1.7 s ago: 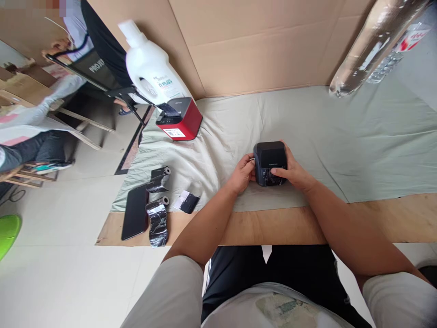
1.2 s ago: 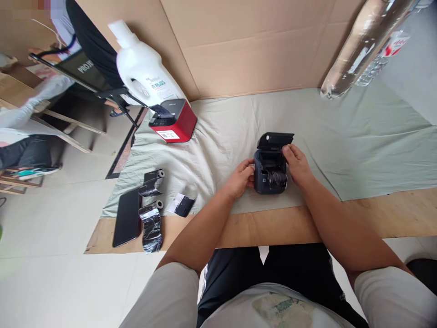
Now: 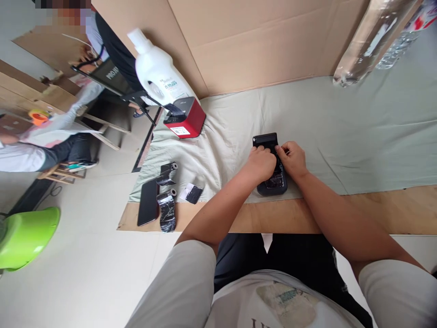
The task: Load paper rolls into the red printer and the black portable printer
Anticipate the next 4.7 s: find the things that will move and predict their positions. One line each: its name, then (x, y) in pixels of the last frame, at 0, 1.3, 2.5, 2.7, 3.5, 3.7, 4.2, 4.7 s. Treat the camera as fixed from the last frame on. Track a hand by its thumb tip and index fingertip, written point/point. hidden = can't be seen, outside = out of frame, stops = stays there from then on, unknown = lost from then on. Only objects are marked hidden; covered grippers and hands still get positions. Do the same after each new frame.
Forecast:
black portable printer: (271, 173) (270, 170) (272, 172) (272, 175) (271, 178) (267, 175) (271, 148) (355, 94)
black paper roll: (272, 169) (209, 199) stops
black paper roll: (167, 202) (170, 206) (277, 171) hidden hidden hidden hidden hidden
left hand: (270, 168)/(272, 169) (169, 203)/(175, 192) (267, 167)/(265, 161) (251, 163)/(246, 154) (265, 174)/(255, 158) (260, 170)/(250, 156) (250, 161)/(246, 156) (260, 173)/(262, 171)
right hand: (275, 145)/(281, 154) (274, 147)/(280, 154) (286, 136)/(279, 144) (289, 133)/(280, 144) (268, 171)/(267, 160) (265, 166)/(264, 154) (278, 143)/(275, 139) (367, 91)/(360, 98)

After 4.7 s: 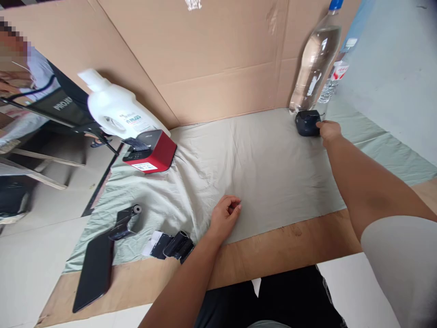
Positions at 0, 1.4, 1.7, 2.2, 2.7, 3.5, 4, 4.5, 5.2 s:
red printer with black lid: (150, 152) (194, 164) (245, 191) (249, 197) stops
black paper roll: hidden hidden hidden hidden hidden (248, 181) (251, 191) (249, 189) (152, 216)
left hand: (238, 205)/(240, 203) (191, 166)/(154, 150) (263, 219)/(221, 198) (225, 213)/(214, 200) unknown
right hand: (316, 121)/(313, 126) (249, 201)/(242, 189) (266, 160)/(249, 167) (272, 170)/(255, 171) (251, 207)/(258, 210) (270, 165)/(263, 167) (269, 164)/(263, 167) (268, 164)/(263, 168) (264, 168)/(262, 172)

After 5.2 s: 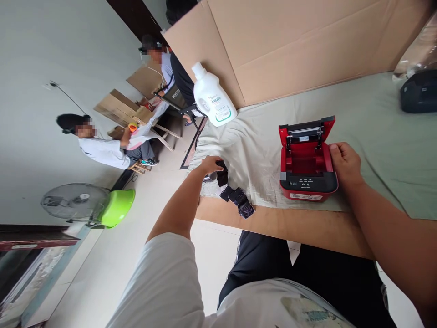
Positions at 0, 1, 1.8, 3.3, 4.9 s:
red printer with black lid: (307, 168) (305, 168) (305, 171) (312, 168) (231, 124)
black paper roll: hidden (255, 200) (308, 167) hidden hidden
left hand: (222, 169)/(223, 162) (255, 207)/(266, 196) (303, 170)/(310, 160) (298, 175)/(300, 159) (220, 118)/(223, 120)
right hand: (331, 146)/(327, 151) (332, 143)/(326, 149) (336, 141)/(328, 145) (334, 160)/(323, 171) (303, 166)/(300, 166)

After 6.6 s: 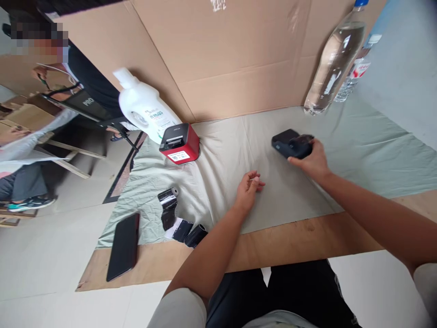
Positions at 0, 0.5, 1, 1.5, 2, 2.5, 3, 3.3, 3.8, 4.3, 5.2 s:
black portable printer: (292, 146) (253, 178) (259, 178) (262, 178) (265, 184) (263, 187) (264, 188) (263, 188) stops
black paper roll: hidden hidden hidden hidden (265, 188) (265, 188) (266, 184) (268, 185) (267, 184) (137, 237) (167, 243)
black paper roll: (168, 199) (168, 199) (168, 199) (168, 199) (168, 199) (168, 199) (168, 199) (168, 199) (168, 199) (168, 199) (200, 197)
left hand: (259, 175)/(258, 172) (248, 172)/(242, 162) (248, 173)/(245, 160) (250, 174)/(246, 161) (255, 178)/(253, 166) (248, 178)/(251, 177) (261, 184)/(262, 181) (261, 185)/(262, 178) (259, 183)/(265, 176) (148, 223)/(152, 213) (201, 197)/(204, 189)
right hand: (288, 159)/(306, 138) (271, 168)/(268, 158) (257, 185)/(268, 155) (265, 178)/(264, 156) (277, 160)/(274, 168) (269, 165)/(272, 174) (272, 163)/(271, 173) (272, 163)/(270, 173) (271, 164)/(270, 172) (271, 165)/(269, 172) (269, 166)/(269, 173)

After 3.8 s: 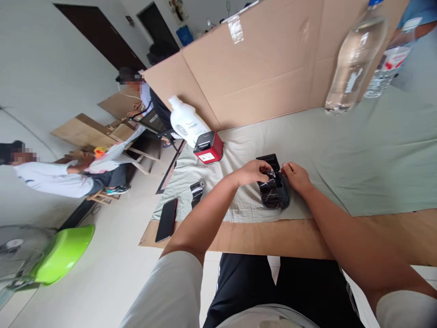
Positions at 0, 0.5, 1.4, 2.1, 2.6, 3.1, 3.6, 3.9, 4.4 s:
black paper roll: (268, 178) (177, 209) (188, 213) stops
black paper roll: (197, 190) (197, 190) (218, 188) (276, 182) (276, 181) (274, 180) hidden hidden hidden
left hand: (267, 180)/(273, 174) (182, 203)/(185, 197) (219, 188)/(223, 182) (275, 185)/(276, 177) (275, 183)/(276, 175) (268, 167)/(267, 160) (263, 179)/(257, 173) (268, 187)/(260, 173) (265, 186)/(257, 172)
right hand: (283, 164)/(282, 172) (283, 165)/(282, 172) (280, 166)/(281, 173) (280, 166)/(280, 172) (280, 167)/(279, 172) (281, 163)/(279, 165) (276, 167)/(279, 172) (273, 180)/(277, 173) (269, 186)/(269, 172)

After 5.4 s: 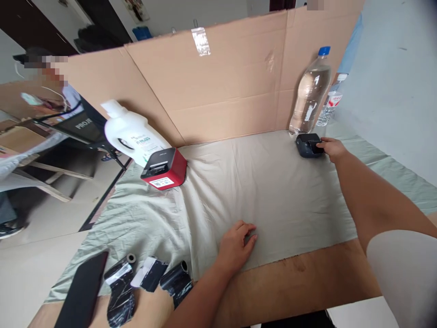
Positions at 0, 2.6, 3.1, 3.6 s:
red printer with black lid: (165, 169) (243, 207) (244, 202) (244, 203)
right hand: (316, 143)/(319, 140) (238, 235)/(250, 228) (273, 195)/(261, 186) (269, 187)/(262, 186)

